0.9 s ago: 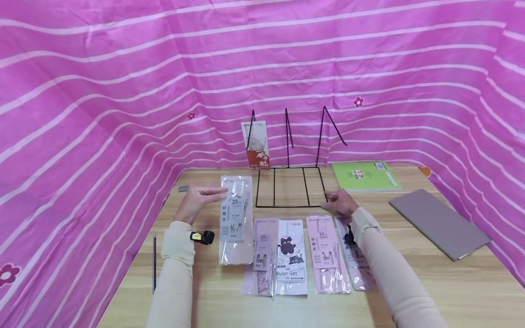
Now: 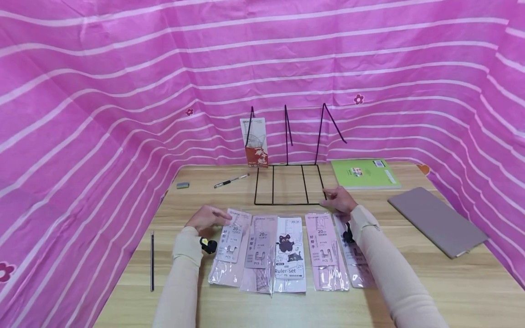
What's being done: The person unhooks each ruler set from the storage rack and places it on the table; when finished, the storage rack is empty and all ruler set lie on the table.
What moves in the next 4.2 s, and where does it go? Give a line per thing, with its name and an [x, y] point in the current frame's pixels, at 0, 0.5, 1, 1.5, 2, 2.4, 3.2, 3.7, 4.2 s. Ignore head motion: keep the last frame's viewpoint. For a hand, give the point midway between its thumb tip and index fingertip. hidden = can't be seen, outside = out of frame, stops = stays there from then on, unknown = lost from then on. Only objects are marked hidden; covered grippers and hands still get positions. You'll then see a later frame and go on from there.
red and white ruler set: [255, 142] [255, 142] [255, 142] [255, 142] [255, 142] [258, 143] [251, 154] [246, 164] [245, 173]
left hand: [227, 222] [225, 227] [227, 192] [236, 156] [242, 138] [242, 136] [239, 139] [236, 146] [234, 156]

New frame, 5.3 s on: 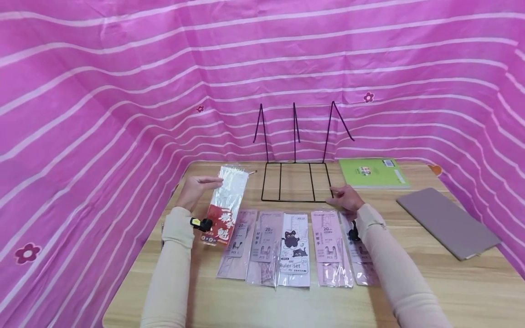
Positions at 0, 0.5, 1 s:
red and white ruler set: [225, 206] [208, 234] [209, 239]
left hand: [217, 182] [203, 211] [205, 218]

